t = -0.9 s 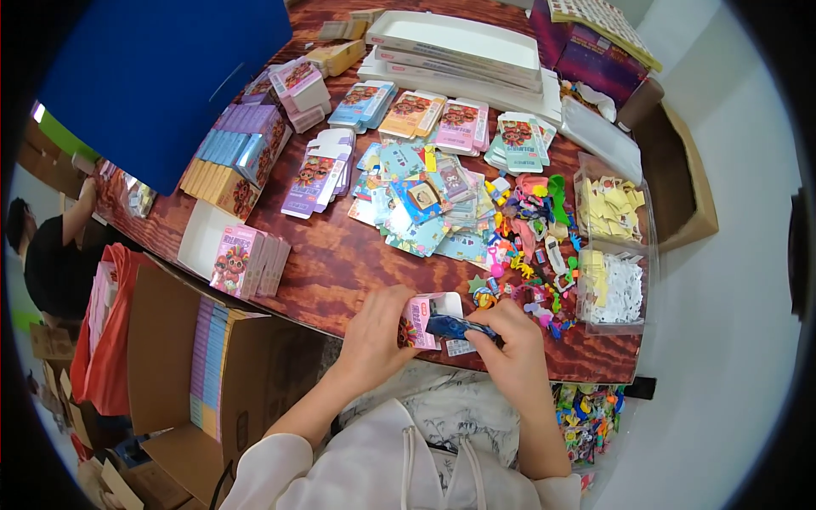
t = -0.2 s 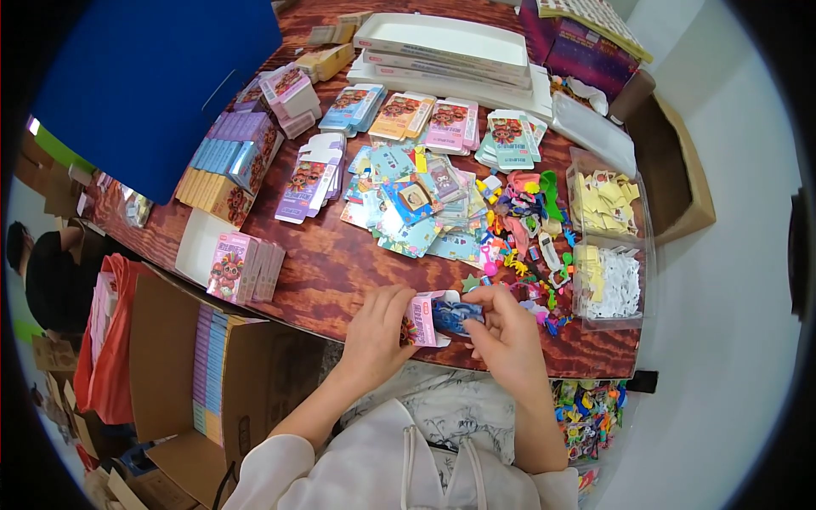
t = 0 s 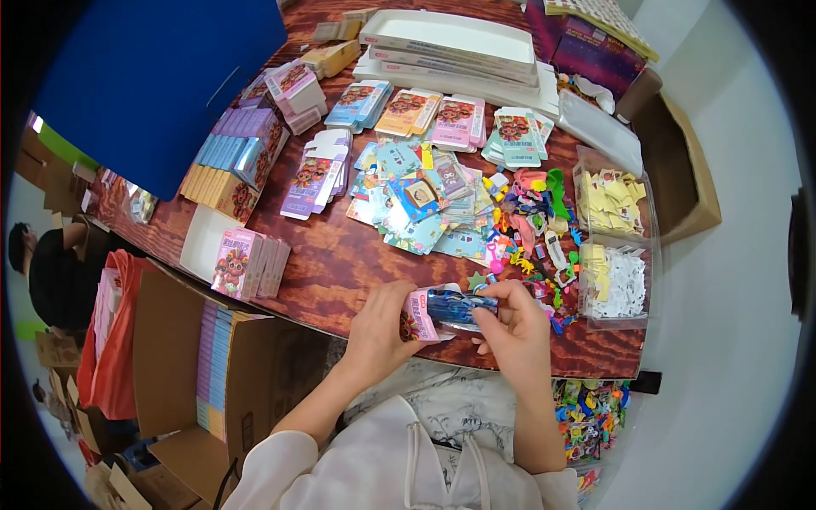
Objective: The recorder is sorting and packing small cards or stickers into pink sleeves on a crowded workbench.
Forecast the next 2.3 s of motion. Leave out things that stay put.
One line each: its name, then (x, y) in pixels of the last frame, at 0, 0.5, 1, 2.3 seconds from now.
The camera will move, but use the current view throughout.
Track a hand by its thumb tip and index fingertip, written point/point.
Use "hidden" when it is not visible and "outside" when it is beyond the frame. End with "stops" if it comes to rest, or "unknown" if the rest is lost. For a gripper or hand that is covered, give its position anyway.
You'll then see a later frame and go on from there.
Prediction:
small pink printed box: (418, 316) (412, 313) (426, 309) (435, 300)
left hand: (421, 336)/(414, 288) (418, 335)/(404, 286) (428, 332)/(418, 286) (441, 322)/(430, 273)
right hand: (473, 313)/(479, 297) (477, 319)/(479, 301) (448, 314)/(449, 304) (582, 293)/(594, 283)

